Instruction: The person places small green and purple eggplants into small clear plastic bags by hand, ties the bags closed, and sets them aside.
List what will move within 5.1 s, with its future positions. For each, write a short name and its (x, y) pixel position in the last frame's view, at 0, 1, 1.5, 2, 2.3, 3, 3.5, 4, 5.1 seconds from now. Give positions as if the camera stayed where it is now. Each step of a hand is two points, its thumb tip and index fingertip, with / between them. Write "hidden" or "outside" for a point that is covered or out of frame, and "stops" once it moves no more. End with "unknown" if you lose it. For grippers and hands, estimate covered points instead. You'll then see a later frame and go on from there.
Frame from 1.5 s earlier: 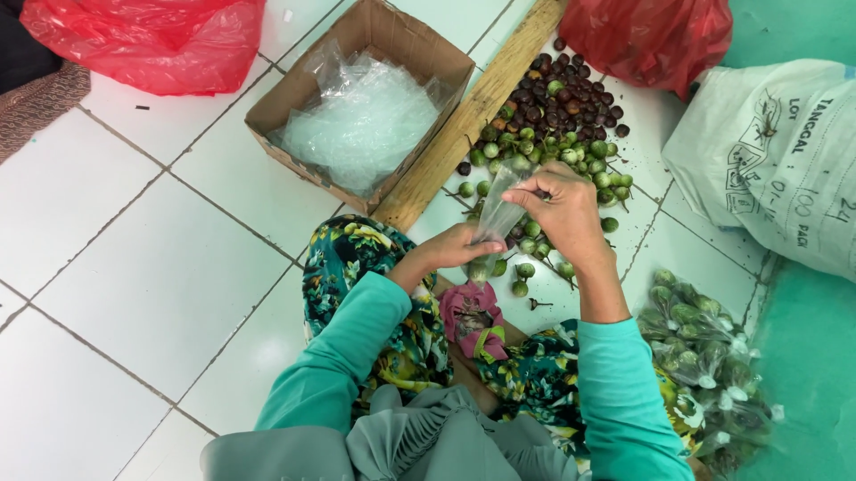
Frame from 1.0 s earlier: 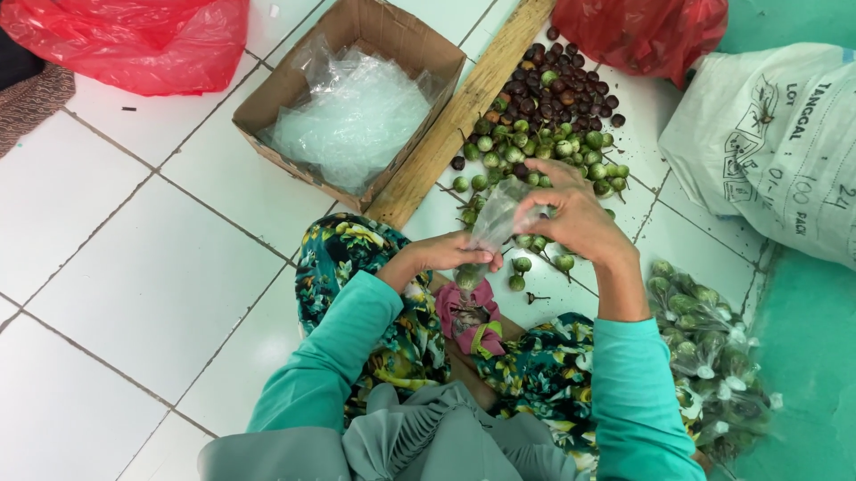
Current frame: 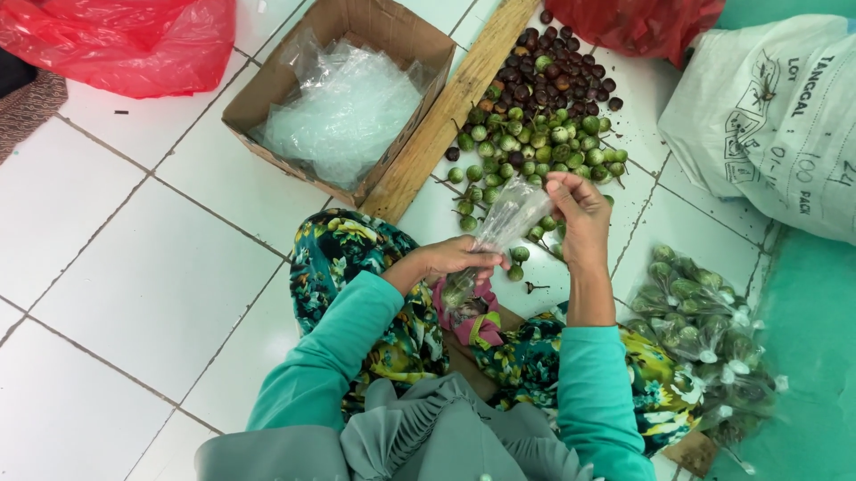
clear plastic bag of eggplants: (492, 240) (483, 239) (496, 271) (496, 280) (512, 294) (532, 283) (545, 306) (530, 287) (513, 317)
pink cloth: (468, 315) (464, 307) (500, 324) stops
left hand: (502, 260)/(503, 269) (500, 243)/(483, 259) (504, 288)/(499, 294) (506, 275)/(497, 289) (533, 276)/(516, 302) (535, 268)/(532, 295) (547, 288)/(551, 305) (537, 275)/(541, 282) (537, 280)/(543, 287)
right hand: (550, 181)/(552, 174) (462, 329)/(465, 322) (520, 262)/(525, 256) (533, 278)/(538, 250) (558, 271)/(561, 261) (531, 269)/(534, 264) (586, 245)/(588, 238) (536, 263)/(541, 269) (558, 263)/(554, 258)

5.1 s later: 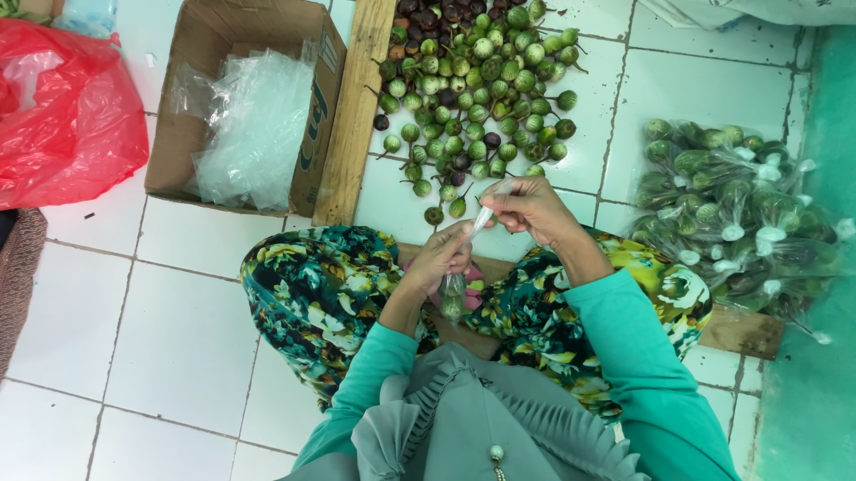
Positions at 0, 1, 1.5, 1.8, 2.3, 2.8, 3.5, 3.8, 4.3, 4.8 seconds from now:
clear plastic bag of eggplants: (457, 274) (452, 262) (459, 257) (455, 256) (453, 257) (451, 258) (451, 258) (454, 256) (460, 247) (532, 210)
left hand: (471, 226)/(483, 230) (462, 229)/(454, 253) (466, 244)/(471, 214) (456, 234)/(458, 207) (444, 235)/(448, 227) (446, 237)/(444, 237) (449, 238)/(451, 235) (452, 240)/(453, 231) (455, 249)/(454, 221) (527, 231)/(539, 191)
right hand: (484, 201)/(481, 197) (466, 238)/(458, 230) (464, 218)/(473, 233) (459, 222)/(459, 222) (448, 238)/(450, 229) (452, 232)/(455, 225) (454, 235)/(439, 203) (451, 235)/(444, 210) (460, 226)/(461, 219) (543, 190)/(533, 181)

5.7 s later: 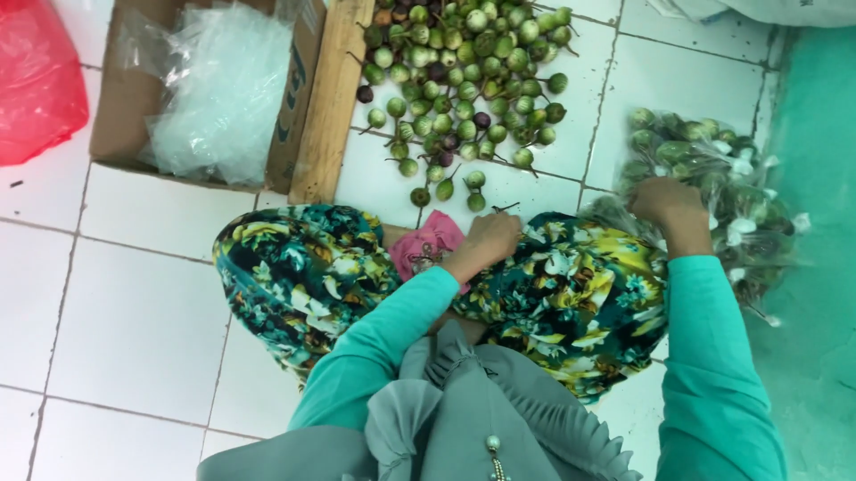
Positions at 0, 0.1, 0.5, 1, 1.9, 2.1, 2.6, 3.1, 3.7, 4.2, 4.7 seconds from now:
pink cloth: (428, 249) (424, 253) (430, 261) (414, 261) (391, 259) (390, 254) (398, 251) (410, 253) (416, 249) (435, 246) (453, 218)
clear plastic bag: hidden hidden hidden hidden hidden hidden (273, 46) (336, 118) (342, 137) stops
small green eggplant: hidden hidden hidden hidden hidden hidden hidden hidden hidden (430, 161) (439, 188)
left hand: (502, 236)/(507, 242) (464, 247)/(464, 248) (451, 257)/(446, 254) (444, 252)/(441, 241) (263, 161)/(249, 156) (262, 166)/(258, 166) (310, 126)/(303, 124) (317, 184)/(319, 175) (432, 146)/(434, 143) (423, 146)/(424, 146) (461, 196)/(471, 194)
right hand: (634, 205)/(636, 219) (629, 211)/(626, 216) (489, 245)/(493, 227) (447, 261)/(451, 261) (435, 248)/(447, 255) (429, 247)/(444, 254) (425, 248)/(443, 258) (431, 253)/(438, 247) (437, 267)/(420, 253) (462, 243)/(449, 224) (440, 243)/(467, 192)

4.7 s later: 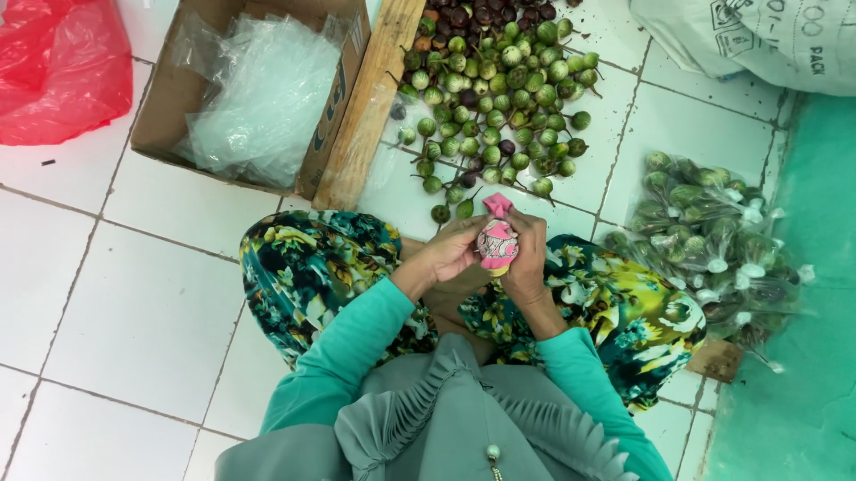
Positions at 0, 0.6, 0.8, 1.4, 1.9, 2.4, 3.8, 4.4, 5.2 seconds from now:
pink cloth: (496, 238) (513, 231) (514, 230) (480, 242) (454, 274) (461, 276) (461, 276) (459, 272) (477, 257)
clear plastic bag: (380, 154) (380, 154) (380, 154) (380, 154) (380, 154) (373, 145) (450, 204) (443, 187) (450, 186)
small green eggplant: (474, 208) (484, 244) (485, 243) (445, 243) (392, 233) (442, 242) (447, 213) (389, 186) (401, 189)
small olive-green eggplant: (440, 212) (440, 212) (440, 212) (440, 212) (440, 212) (440, 212) (440, 212) (440, 212) (459, 217)
left hand: (496, 218)/(503, 217) (487, 223)/(472, 196) (494, 234)/(491, 206) (466, 254)/(456, 207) (398, 237)/(397, 200) (362, 219)/(365, 199) (441, 199)/(449, 181) (373, 157)/(380, 140) (464, 216)/(443, 194)
right hand: (476, 261)/(506, 215) (503, 222)/(511, 203) (496, 231)/(507, 211) (479, 235)/(478, 217) (448, 268)/(438, 248) (466, 233)/(456, 236) (471, 201)/(470, 171) (446, 296)/(439, 268) (478, 254)/(474, 238)

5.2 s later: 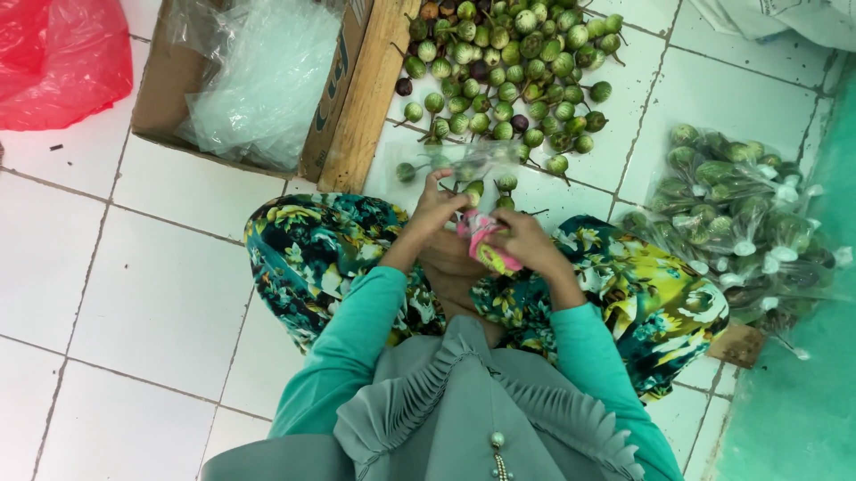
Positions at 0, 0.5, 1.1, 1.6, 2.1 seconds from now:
pink cloth: (487, 242) (471, 225) (476, 232) (468, 250) (485, 253)
small olive-green eggplant: (469, 199) hidden hidden (432, 210) (537, 188)
left hand: (474, 198)/(453, 175) (472, 214)/(478, 204) (469, 253)/(467, 185) (436, 228)/(426, 156) (523, 185)/(533, 145)
right hand: (488, 238)/(484, 220) (475, 229)/(487, 199) (458, 227)/(476, 224) (444, 251)/(453, 236) (558, 180)/(550, 177)

